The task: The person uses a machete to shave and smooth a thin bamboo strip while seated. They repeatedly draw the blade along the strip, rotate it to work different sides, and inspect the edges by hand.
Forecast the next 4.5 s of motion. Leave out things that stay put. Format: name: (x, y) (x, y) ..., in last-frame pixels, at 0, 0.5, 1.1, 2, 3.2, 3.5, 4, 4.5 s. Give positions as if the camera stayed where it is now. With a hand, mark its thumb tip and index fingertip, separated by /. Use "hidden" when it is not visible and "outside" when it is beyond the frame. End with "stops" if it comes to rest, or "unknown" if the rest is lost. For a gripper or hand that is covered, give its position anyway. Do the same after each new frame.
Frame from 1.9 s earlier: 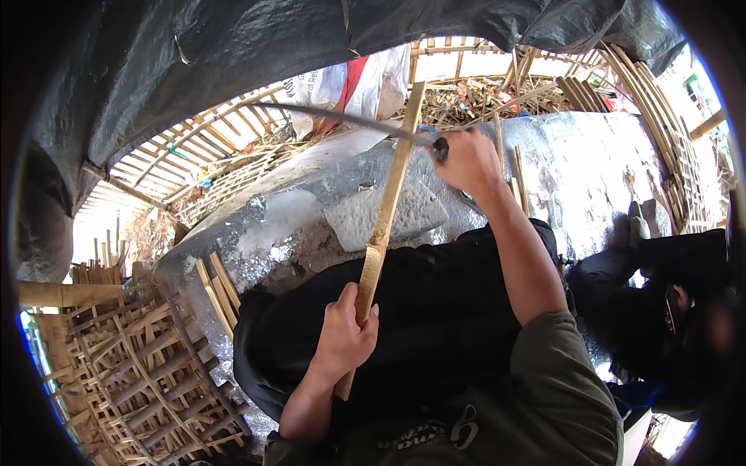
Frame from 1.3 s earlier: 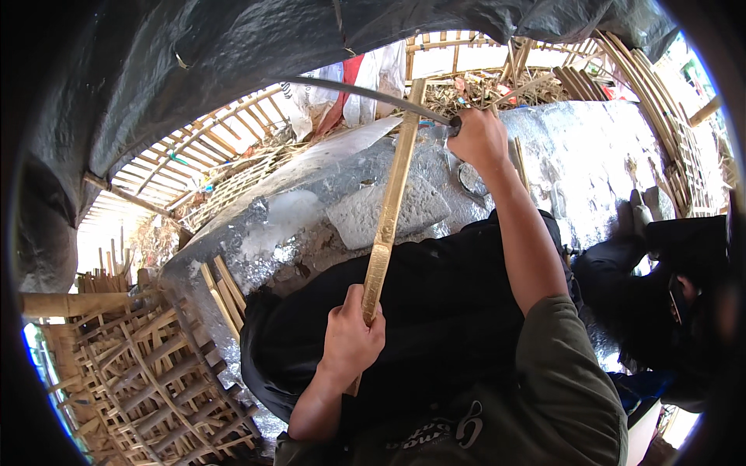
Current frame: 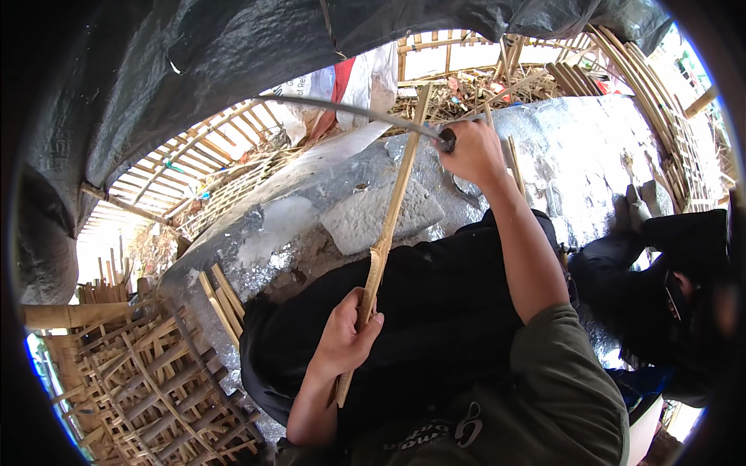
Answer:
machete: (364, 113) (373, 100) (381, 124) (425, 58) (297, 245) (331, 144) (304, 246) (298, 240)
bamboo strip with knobby node: (382, 247) (384, 247) (388, 250) (359, 237) (354, 247) (368, 248) (357, 246) (355, 247)
left hand: (379, 315)/(370, 313) (382, 314)/(368, 314) (379, 319)/(366, 315) (372, 295)/(368, 304) (368, 295)/(362, 304) (377, 299)/(372, 309) (369, 285)/(371, 268) (364, 285)/(366, 274)
right hand: (438, 143)/(447, 143) (459, 139)/(460, 137) (467, 139)/(467, 134) (458, 123)/(470, 129) (393, 219)/(392, 211) (417, 176)/(418, 171) (395, 226)/(393, 213) (394, 224)/(395, 212)

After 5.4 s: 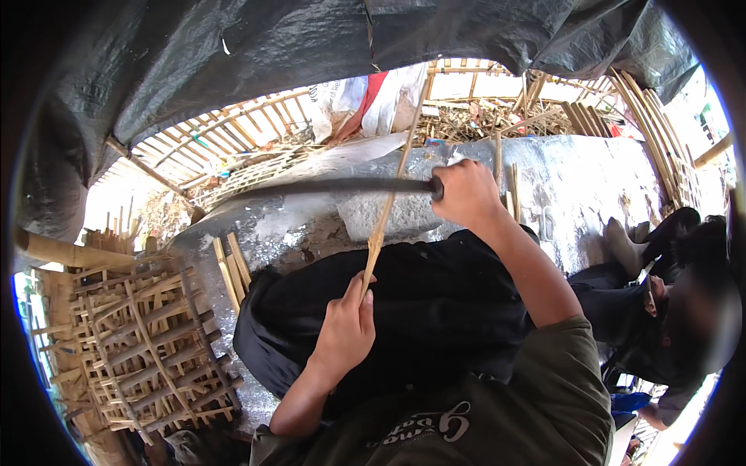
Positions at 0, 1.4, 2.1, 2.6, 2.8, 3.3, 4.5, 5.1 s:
machete: (344, 184) (452, 103) (488, 150) hidden hidden hidden (485, 198) (485, 198)
bamboo strip with knobby node: (375, 241) (323, 309) (338, 226) (361, 217) (361, 218) (360, 215) (360, 214) (309, 141)
left hand: (370, 295)/(371, 275) (329, 355)/(321, 339) (330, 258)/(318, 237) (339, 233)/(341, 217) (335, 236)/(336, 219) (331, 235)/(330, 215) (322, 234)/(320, 220) (313, 194)/(320, 184)
right hand: (442, 187)/(443, 179) (469, 160)/(481, 162) (516, 189)/(528, 186) (552, 257)/(554, 254) (542, 266)/(543, 263) (534, 276)/(535, 272) (536, 275)/(535, 269) (533, 199)/(539, 186)

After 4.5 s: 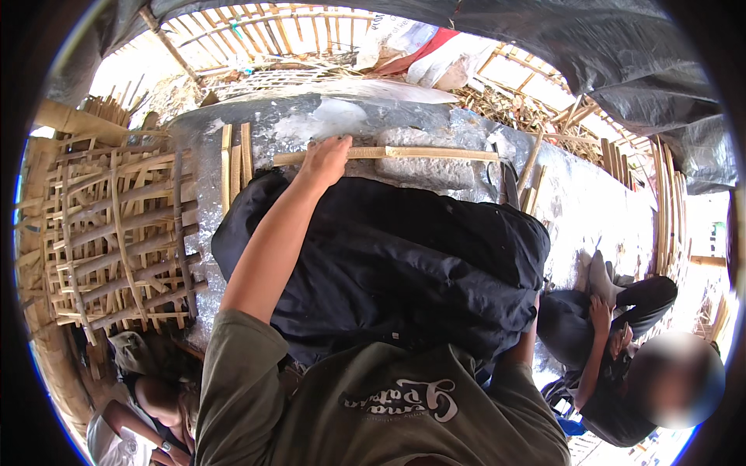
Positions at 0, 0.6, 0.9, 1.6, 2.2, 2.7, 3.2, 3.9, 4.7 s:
bamboo strip with knobby node: (388, 153) (380, 61) (379, 67) (412, 89) (432, 98) (443, 106) (416, 95) (392, 87) (404, 89)
left hand: (342, 159)/(345, 144) (364, 112)/(371, 107) (376, 114)/(390, 108) (406, 144)/(417, 143) (409, 162)/(416, 148) (420, 168)/(426, 151) (411, 150)/(416, 144) (397, 135)/(402, 133) (402, 144)/(405, 136)
right hand: (522, 277)/(523, 271) (560, 206)/(568, 198) (461, 155)/(470, 140) (416, 149)/(423, 142) (414, 155)/(419, 148) (443, 144)/(444, 138) (499, 93)/(515, 76) (391, 189)/(397, 180) (453, 136)/(462, 118)

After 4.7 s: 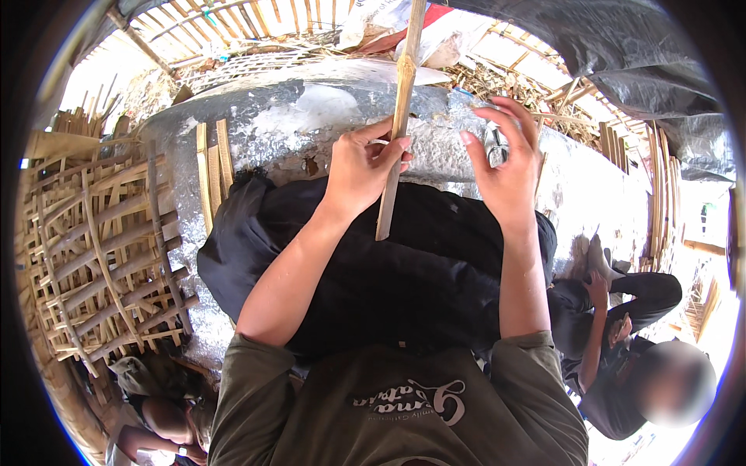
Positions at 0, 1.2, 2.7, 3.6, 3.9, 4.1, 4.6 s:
bamboo strip with knobby node: (404, 77) (416, 82) (418, 82) (426, 87) (425, 87) (421, 87) (401, 63)
left hand: (404, 141)/(406, 130) (408, 150)/(411, 134) (407, 154)/(410, 129) (411, 153)/(416, 133) (410, 153)/(414, 136) (407, 149)/(411, 133) (367, 119)/(368, 102)
right hand: (466, 136)/(478, 115) (421, 133)/(423, 130) (414, 100)/(423, 100) (440, 98)/(440, 94) (466, 86)/(461, 77) (496, 65)/(499, 48) (513, 127)/(532, 108)

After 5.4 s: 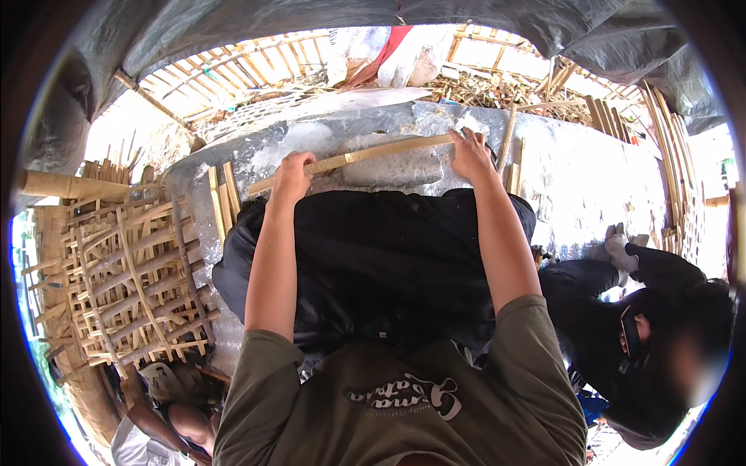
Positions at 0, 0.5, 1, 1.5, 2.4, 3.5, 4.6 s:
bamboo strip with knobby node: (351, 157) (349, 167) (351, 167) (351, 167) (353, 170) (347, 169) (338, 165)
left hand: (309, 175)/(312, 162) (321, 179)/(315, 166) (333, 154)/(323, 137) (333, 190)/(327, 181) (311, 205)/(307, 156) (304, 184)/(310, 170) (306, 185)/(305, 158)
right hand: (456, 156)/(452, 129) (456, 155)/(454, 147) (434, 137)/(445, 112) (486, 86)/(497, 79) (461, 173)/(470, 145) (454, 174)/(454, 153) (449, 186)/(450, 146)

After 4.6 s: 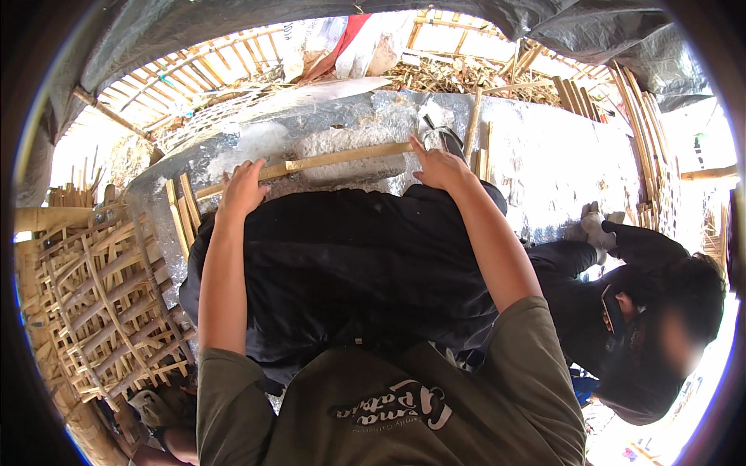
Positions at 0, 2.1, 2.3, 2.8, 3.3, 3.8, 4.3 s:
pale bamboo strip: (177, 217) (181, 251) (167, 246) (160, 219) (229, 178) (276, 178) (310, 181)
left hand: (265, 189)/(262, 161) (180, 272)/(184, 276) (150, 261)/(172, 262) (126, 233)/(159, 219) (208, 205)/(227, 197) (256, 212)/(262, 207) (299, 197)/(301, 193)
right hand: (415, 177)/(413, 135) (431, 170)/(422, 132) (433, 170)/(425, 132) (428, 165)/(420, 128) (424, 163)/(418, 134) (422, 162)/(416, 134) (420, 156)/(417, 132)

